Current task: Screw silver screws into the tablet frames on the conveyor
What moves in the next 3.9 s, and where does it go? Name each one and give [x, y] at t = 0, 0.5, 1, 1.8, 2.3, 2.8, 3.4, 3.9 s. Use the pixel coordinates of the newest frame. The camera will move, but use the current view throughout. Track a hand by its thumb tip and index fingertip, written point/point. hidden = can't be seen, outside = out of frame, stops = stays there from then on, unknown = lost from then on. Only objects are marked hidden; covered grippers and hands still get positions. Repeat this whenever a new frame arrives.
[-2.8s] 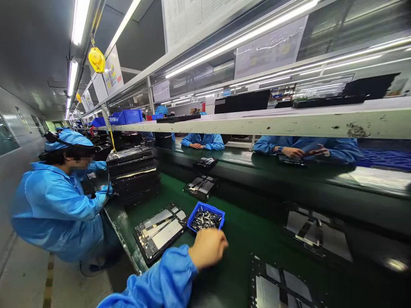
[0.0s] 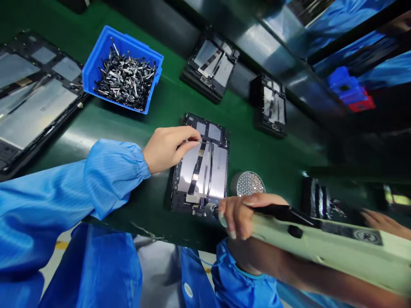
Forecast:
cream electric screwdriver: hidden [314, 248] outside [355, 190] [352, 190] [386, 204] outside [290, 40]
small metal bracket strip: [202, 141] [223, 174] [221, 175] [194, 127] [185, 127] [186, 107] [178, 110] [180, 114]
left hand: [196, 142]/[197, 143] [217, 173]/[219, 176] [213, 172]/[211, 175] [195, 123]/[189, 115] [193, 114]/[185, 112] [192, 99]/[177, 102] [178, 106]/[173, 111] [174, 112]/[173, 116]

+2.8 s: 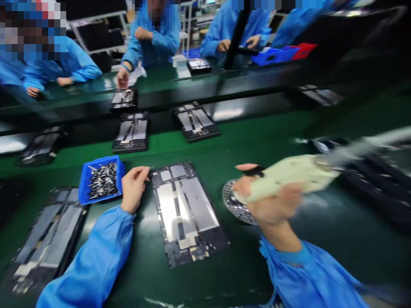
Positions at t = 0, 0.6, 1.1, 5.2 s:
cream electric screwdriver: [286, 178] [242, 177] [148, 146] [311, 191]
left hand: [149, 168]/[146, 170] [149, 172]/[148, 176] [151, 174]/[151, 178] unknown
right hand: [299, 185]/[243, 170] [262, 187]/[203, 168] [145, 145]/[137, 151] [332, 205]/[261, 174]

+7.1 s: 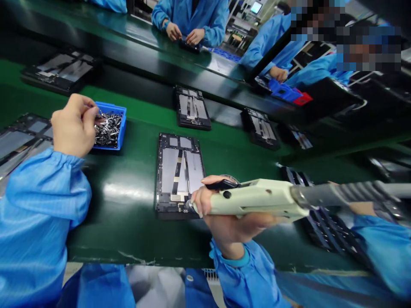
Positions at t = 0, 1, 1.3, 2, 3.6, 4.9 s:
cream electric screwdriver: [254, 199] [357, 191] [311, 183] [290, 178] hidden [186, 94]
small metal bracket strip: [101, 115] [197, 175] [189, 157] [182, 149] [161, 136] [163, 136]
left hand: [98, 110]/[94, 107] [202, 179]/[200, 180] [195, 163]/[182, 165] [191, 146]/[175, 138] [157, 134]/[158, 137] [158, 132]/[161, 137]
right hand: [278, 223]/[207, 183] [403, 218]/[279, 172] [329, 187]/[263, 171] [298, 181]/[245, 172] unknown

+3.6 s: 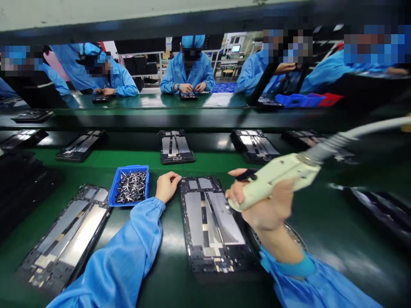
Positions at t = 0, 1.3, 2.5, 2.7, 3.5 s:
cream electric screwdriver: hidden [194, 150] [188, 151] [189, 151] outside
black tablet frame: [211, 224] [211, 224] [211, 224] [211, 224] [196, 182]
left hand: [179, 177]/[180, 180] [179, 176]/[183, 179] [178, 178]/[181, 181] [178, 179]/[180, 181] [205, 218]/[205, 196]

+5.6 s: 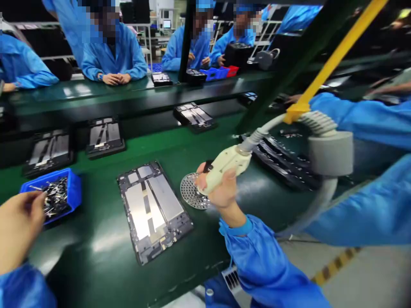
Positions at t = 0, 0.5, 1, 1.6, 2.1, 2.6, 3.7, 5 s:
cream electric screwdriver: [225, 167] [213, 168] [212, 170] [212, 171] [210, 171] [218, 192] [242, 175] [208, 172]
small metal bracket strip: hidden hidden [89, 193] [113, 204] [113, 201] [133, 205] [164, 208] [124, 180]
right hand: [231, 167]/[199, 169] [213, 170]/[189, 169] [213, 173]/[190, 172] [214, 173]/[191, 173] [215, 175]/[192, 175] [232, 204]/[188, 192] [259, 184]/[206, 177] [213, 176]/[188, 175]

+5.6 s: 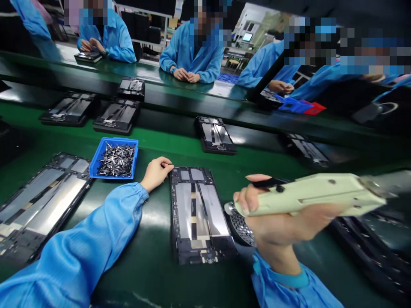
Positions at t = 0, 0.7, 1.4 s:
cream electric screwdriver: [308, 195] [189, 139] [186, 140]
right hand: [345, 207]/[252, 181] [192, 132]/[173, 139] [189, 132]/[175, 143]

